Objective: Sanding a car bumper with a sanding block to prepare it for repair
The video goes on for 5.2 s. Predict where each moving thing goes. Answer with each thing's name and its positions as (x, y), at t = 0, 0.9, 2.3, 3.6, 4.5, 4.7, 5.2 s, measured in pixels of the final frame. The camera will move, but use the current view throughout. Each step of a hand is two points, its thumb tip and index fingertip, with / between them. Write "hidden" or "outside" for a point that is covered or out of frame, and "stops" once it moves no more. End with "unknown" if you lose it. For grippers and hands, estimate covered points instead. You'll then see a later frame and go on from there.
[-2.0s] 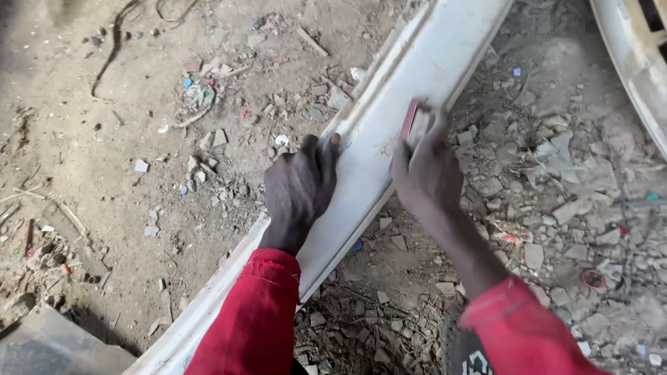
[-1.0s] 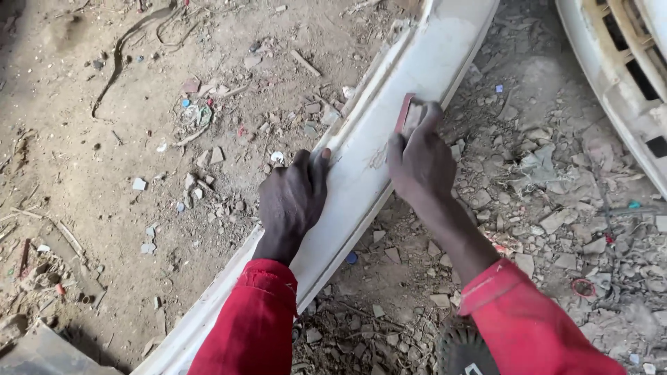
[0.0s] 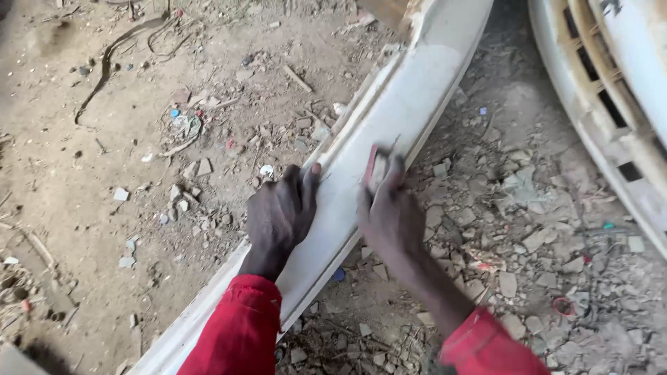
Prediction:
sanding block with reddish sandpaper: (375, 172) (364, 189) stops
right hand: (362, 194)/(395, 162) (350, 205)/(380, 172) stops

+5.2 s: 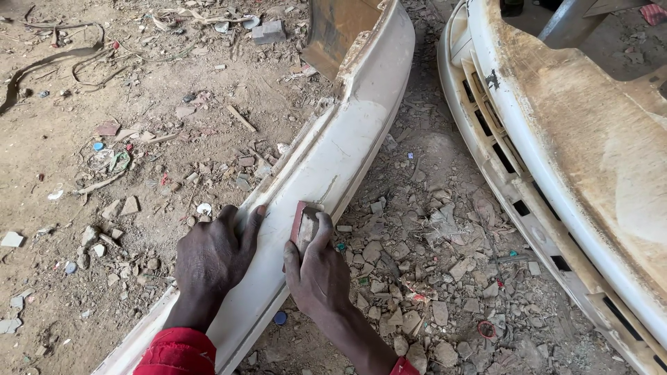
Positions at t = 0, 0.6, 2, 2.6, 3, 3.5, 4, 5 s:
sanding block with reddish sandpaper: (304, 228) (305, 228) (301, 243) (308, 229) (306, 243) (302, 240) (301, 239) (306, 241)
right hand: (290, 243)/(319, 212) (289, 243)/(318, 213) (286, 258)/(317, 229) (296, 247)/(323, 217) (293, 256)/(323, 224) (287, 253)/(320, 223) (288, 253)/(318, 223) (291, 257)/(322, 228)

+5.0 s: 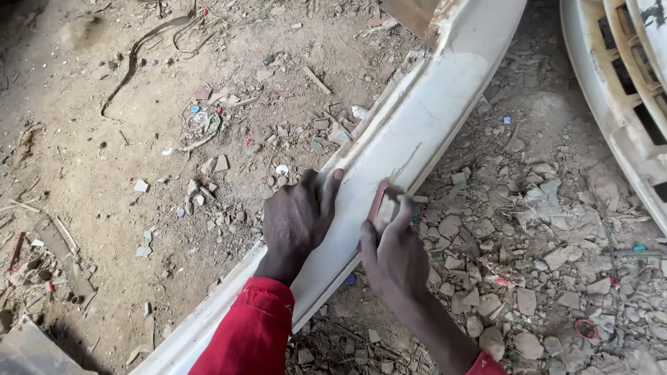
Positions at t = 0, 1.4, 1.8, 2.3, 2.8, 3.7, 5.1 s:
sanding block with reddish sandpaper: (384, 208) (417, 152) (432, 137) (388, 202) (386, 213) (382, 212) (397, 182)
right hand: (368, 223)/(402, 196) (393, 173)/(431, 146) (407, 163)/(445, 135) (372, 221)/(403, 190) (355, 231)/(404, 192) (364, 225)/(398, 198) (378, 199)/(412, 169)

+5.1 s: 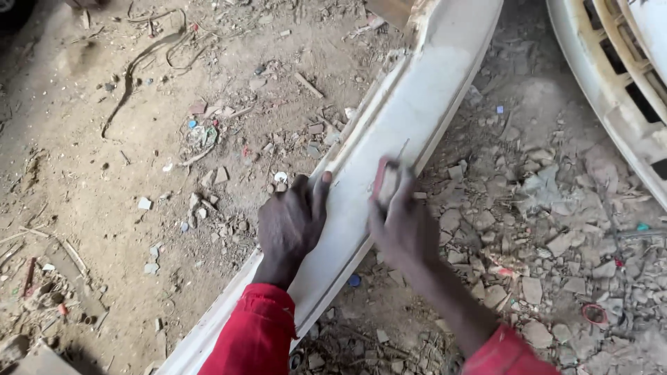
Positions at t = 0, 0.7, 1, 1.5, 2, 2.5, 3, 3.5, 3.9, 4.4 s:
sanding block with reddish sandpaper: (386, 183) (380, 184) (385, 180) (397, 171) (398, 164) (396, 160) (400, 156) (405, 148) (408, 142) (404, 293)
right hand: (369, 202)/(399, 169) (366, 202)/(392, 172) (368, 197)/(397, 169) (376, 187)/(412, 162) (379, 184)/(412, 155) (377, 180)/(412, 151) (381, 173)/(418, 147) (387, 171)/(423, 141) (387, 160)/(423, 142) (395, 299)/(403, 279)

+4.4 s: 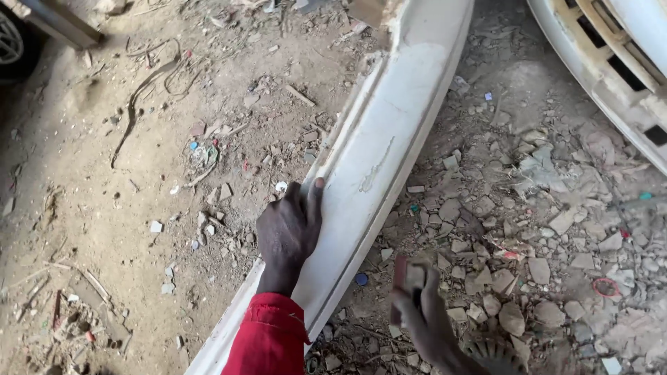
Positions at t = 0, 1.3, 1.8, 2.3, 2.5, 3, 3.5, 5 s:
sanding block with reddish sandpaper: (406, 283) hidden hidden (390, 310) stops
left hand: (321, 182)/(306, 208) (372, 179)/(313, 165) (367, 180)/(312, 170) (369, 180)/(317, 174) (360, 174)/(317, 169) (373, 181)/(315, 165) (359, 171)/(319, 170) (370, 177)/(319, 169)

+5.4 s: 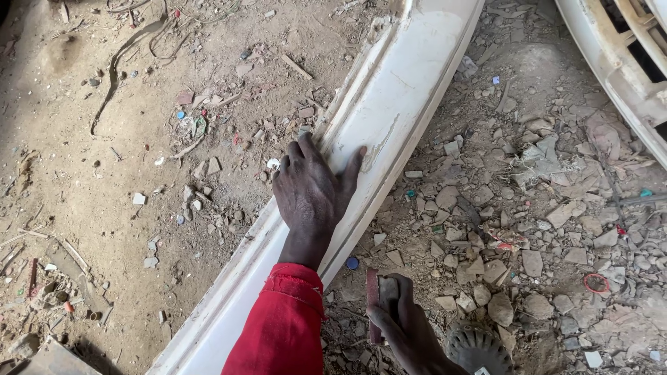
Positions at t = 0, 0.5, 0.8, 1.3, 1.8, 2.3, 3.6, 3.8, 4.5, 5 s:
sanding block with reddish sandpaper: (380, 300) (381, 299) (382, 299) (382, 299) (382, 299) (382, 299) (384, 298) (385, 298) (391, 293) (410, 281)
left hand: (364, 149)/(314, 139) (354, 143)/(312, 138) (368, 153)/(315, 140) (364, 151)/(313, 139) (369, 154)/(311, 139) (373, 157)/(313, 139) (366, 154)/(312, 139) (366, 159)/(307, 135) (300, 206)/(268, 209) (294, 202)/(271, 221)
right hand: (372, 306)/(384, 289) (371, 305)/(381, 289) (371, 305)/(380, 288) (373, 305)/(383, 284) (373, 307)/(381, 284) (372, 307)/(380, 288) (374, 307)/(382, 284) (375, 306)/(380, 289) (384, 296)/(387, 283) (427, 278)/(404, 284)

